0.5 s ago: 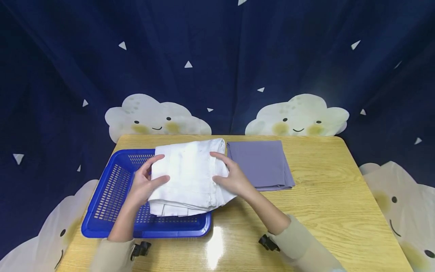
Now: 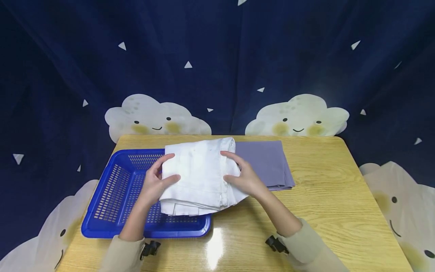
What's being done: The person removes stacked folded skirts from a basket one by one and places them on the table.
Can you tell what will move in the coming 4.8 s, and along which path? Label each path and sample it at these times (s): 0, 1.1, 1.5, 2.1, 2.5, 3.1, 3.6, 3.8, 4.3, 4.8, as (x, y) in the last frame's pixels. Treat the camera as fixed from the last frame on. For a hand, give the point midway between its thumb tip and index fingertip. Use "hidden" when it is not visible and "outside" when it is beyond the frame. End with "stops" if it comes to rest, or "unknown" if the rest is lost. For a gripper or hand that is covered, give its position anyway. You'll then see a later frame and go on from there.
folded white skirt: (202, 176) (223, 179) (231, 182) (242, 186) (248, 189) (257, 192) (261, 195) (263, 197) (265, 202) (267, 205)
left hand: (179, 166) (201, 169) (210, 171) (220, 175) (227, 177) (235, 181) (240, 184) (242, 186) (245, 190) (246, 193)
right hand: (225, 165) (246, 168) (255, 170) (265, 176) (271, 179) (279, 184) (283, 187) (284, 189) (287, 194) (287, 198)

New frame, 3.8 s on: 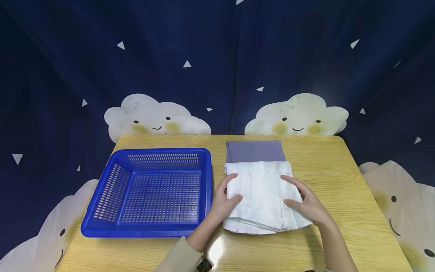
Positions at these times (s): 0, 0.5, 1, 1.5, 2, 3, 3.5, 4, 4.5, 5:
folded white skirt: (262, 196) (264, 201) (266, 205) (267, 209) (268, 213) (269, 220) stops
left hand: (241, 185) (244, 189) (245, 192) (247, 196) (248, 201) (250, 207) (250, 210) stops
right hand: (283, 188) (286, 193) (286, 198) (288, 201) (289, 205) (291, 211) (292, 213) stops

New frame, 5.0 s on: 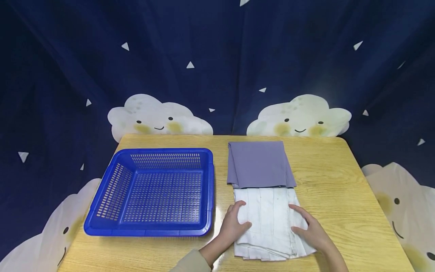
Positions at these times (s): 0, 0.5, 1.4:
left hand: (250, 213) (249, 213) (251, 199)
right hand: (292, 216) (292, 216) (301, 193)

